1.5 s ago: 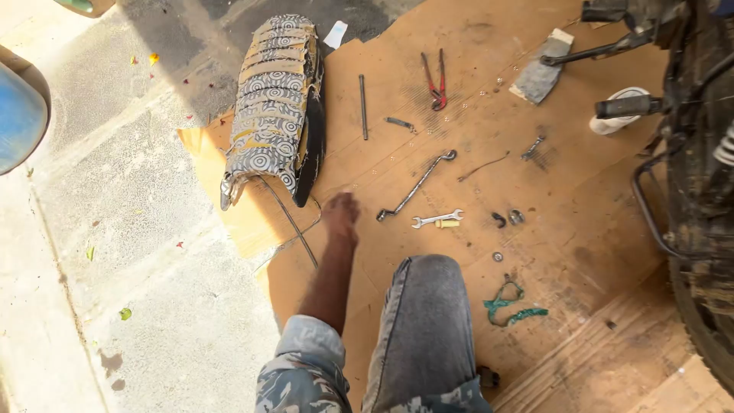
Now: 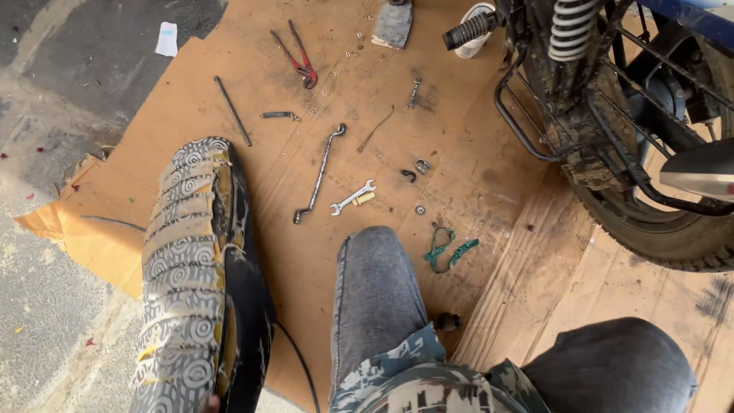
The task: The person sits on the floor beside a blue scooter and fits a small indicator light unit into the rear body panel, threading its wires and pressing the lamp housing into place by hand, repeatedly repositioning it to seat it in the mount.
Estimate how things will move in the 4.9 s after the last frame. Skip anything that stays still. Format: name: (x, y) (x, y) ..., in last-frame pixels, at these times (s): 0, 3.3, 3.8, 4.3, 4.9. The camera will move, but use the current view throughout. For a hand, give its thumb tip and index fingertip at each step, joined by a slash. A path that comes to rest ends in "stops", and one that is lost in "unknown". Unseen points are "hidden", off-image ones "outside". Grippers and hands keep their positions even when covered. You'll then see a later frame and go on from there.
clear-lens indicator light: (702, 170) (713, 146) (686, 137) (661, 129) (635, 142)

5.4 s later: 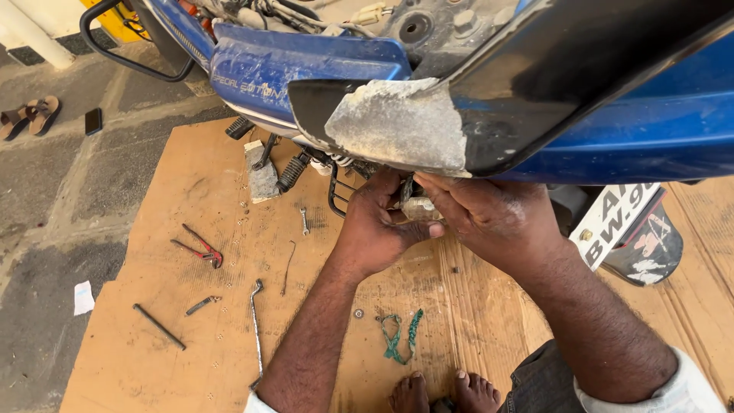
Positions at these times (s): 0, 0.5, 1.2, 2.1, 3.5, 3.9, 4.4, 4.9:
clear-lens indicator light: (419, 204) (423, 207) (426, 207) (436, 208) (441, 210) (430, 206) (429, 208) (439, 217)
left hand: (443, 232)/(424, 169) (452, 229)/(424, 165) (459, 224)/(419, 163) (457, 225)/(420, 167) (437, 173)/(434, 165) (412, 160)/(420, 172) (409, 167)/(413, 172) (429, 194)/(428, 182)
right hand: (427, 191)/(423, 170) (426, 182)/(427, 166) (438, 170)/(443, 155) (455, 166)/(460, 154) (468, 180)/(468, 171) (462, 199)/(464, 190) (474, 199)/(469, 196) (464, 201)/(473, 181)

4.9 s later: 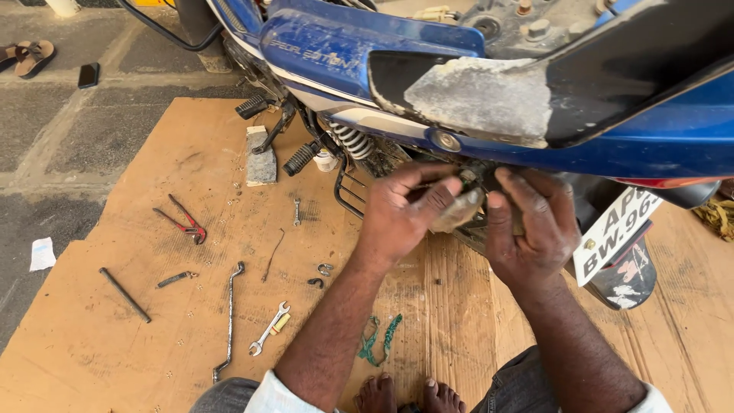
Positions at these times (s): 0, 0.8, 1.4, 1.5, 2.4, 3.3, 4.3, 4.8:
clear-lens indicator light: (460, 206) (471, 196) (466, 198) (464, 196) (454, 192) (452, 199) (444, 192) (446, 192)
left hand: (452, 185)/(451, 174) (461, 177)/(453, 174) (473, 198)/(462, 183) (475, 201)/(460, 182) (446, 181)/(439, 177) (451, 179)/(450, 177) (461, 213)/(446, 158) (459, 209)/(443, 170)
right hand: (488, 193)/(500, 176) (487, 190)/(500, 174) (478, 188)/(486, 176) (485, 182)/(491, 170) (477, 168)/(482, 159) (465, 179)/(461, 157) (466, 179)/(474, 141) (466, 183)/(466, 138)

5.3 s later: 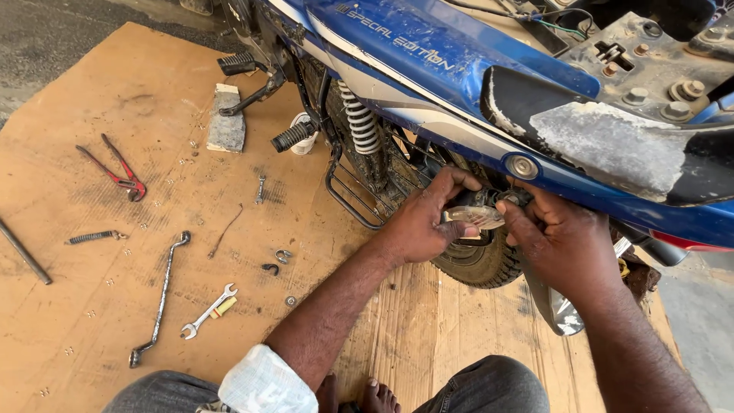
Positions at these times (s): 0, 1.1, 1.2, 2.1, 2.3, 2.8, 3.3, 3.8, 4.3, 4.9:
clear-lens indicator light: (473, 212) (474, 211) (474, 213) (474, 208) (476, 211) (477, 210) (482, 211) (485, 207) (490, 205) (494, 208)
left hand: (474, 228)/(473, 185) (477, 228)/(476, 190) (473, 228)/(473, 193) (475, 226)/(477, 185) (474, 224)/(479, 186) (480, 229)/(474, 187) (486, 232)/(487, 186) (504, 218)/(491, 189) (505, 214)/(487, 199) (496, 210)/(490, 201)

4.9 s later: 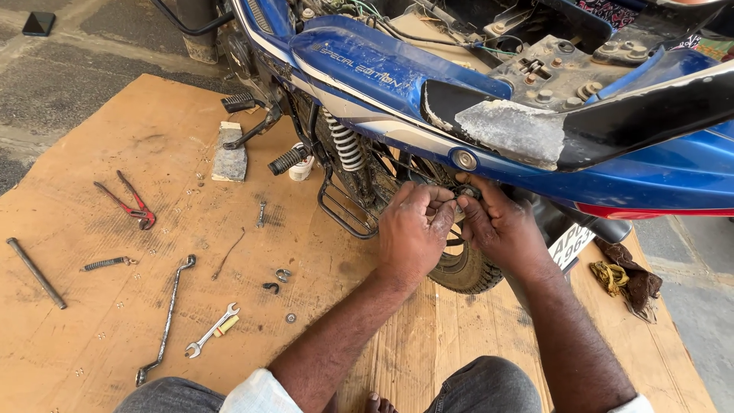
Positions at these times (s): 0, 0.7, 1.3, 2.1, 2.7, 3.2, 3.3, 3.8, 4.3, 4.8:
clear-lens indicator light: (451, 208) (446, 209) (440, 207) (435, 206) stops
left hand: (451, 208)/(446, 201) (451, 211)/(442, 199) (461, 222)/(438, 182) (452, 223)/(441, 183) (455, 221)/(439, 184) stops
right hand: (459, 203)/(456, 179) (458, 204)/(460, 178) (458, 202)/(456, 182) (452, 205)/(452, 184) (453, 204)/(451, 181) (453, 193)/(449, 177) (452, 188)/(450, 174) (450, 183)/(451, 176) (454, 182)/(456, 179) (459, 181)/(459, 175)

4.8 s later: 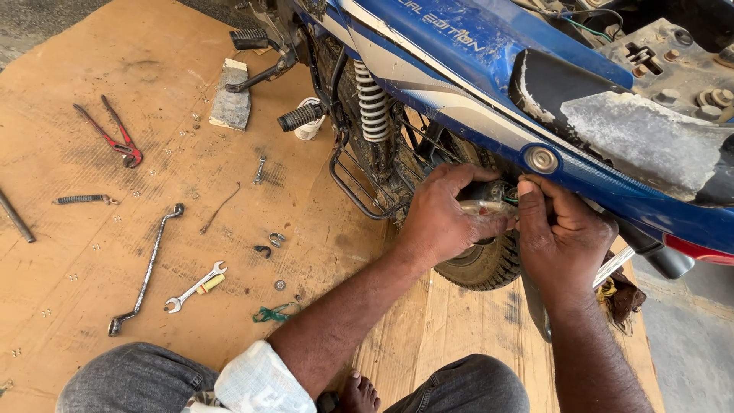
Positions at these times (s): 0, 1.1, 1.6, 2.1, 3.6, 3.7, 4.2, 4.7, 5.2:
clear-lens indicator light: (487, 204) (484, 210) (488, 209) (488, 206) (491, 211) (494, 212) (497, 213) (502, 212) (505, 213)
left hand: (511, 230)/(491, 177) (508, 232)/(489, 179) (506, 230)/(489, 179) (505, 226)/(495, 177) (496, 230)/(490, 184) (496, 229)/(490, 185) (481, 224)/(479, 182) (483, 226)/(486, 183) (492, 231)/(497, 186)
right hand: (526, 184)/(526, 177) (524, 185)/(524, 175) (527, 185)/(529, 176) (525, 185)/(530, 172) (521, 190)/(530, 175) (523, 191)/(532, 174) (539, 199)/(538, 191) (543, 212)/(546, 201) (536, 216)/(537, 195)

